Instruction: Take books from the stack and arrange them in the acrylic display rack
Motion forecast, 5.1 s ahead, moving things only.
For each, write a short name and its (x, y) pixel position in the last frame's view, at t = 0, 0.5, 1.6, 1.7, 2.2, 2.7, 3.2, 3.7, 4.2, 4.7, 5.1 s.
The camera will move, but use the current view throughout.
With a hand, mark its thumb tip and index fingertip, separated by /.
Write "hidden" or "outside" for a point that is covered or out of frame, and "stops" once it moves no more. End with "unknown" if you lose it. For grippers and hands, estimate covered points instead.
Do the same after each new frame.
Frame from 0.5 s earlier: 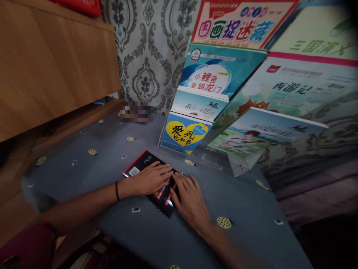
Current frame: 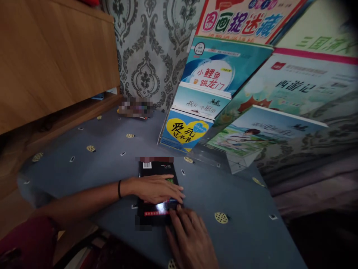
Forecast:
left hand: (170, 199)/(183, 206) (175, 212)/(185, 211) (148, 174)/(150, 165) (147, 174)/(149, 166) (145, 174)/(150, 166) (147, 175)/(149, 166) (151, 170)/(154, 165) (150, 167)/(160, 162) (158, 167)/(165, 164) (160, 166)/(170, 162) (161, 166)/(174, 163)
right hand: (171, 224)/(168, 210) (162, 236)/(160, 222) (152, 172)/(144, 161) (151, 172)/(144, 160) (149, 171)/(144, 159) (150, 171)/(147, 161) (153, 173)/(151, 163) (160, 173)/(159, 162) (166, 177)/(165, 166) (173, 175)/(169, 168) (181, 173)/(174, 165)

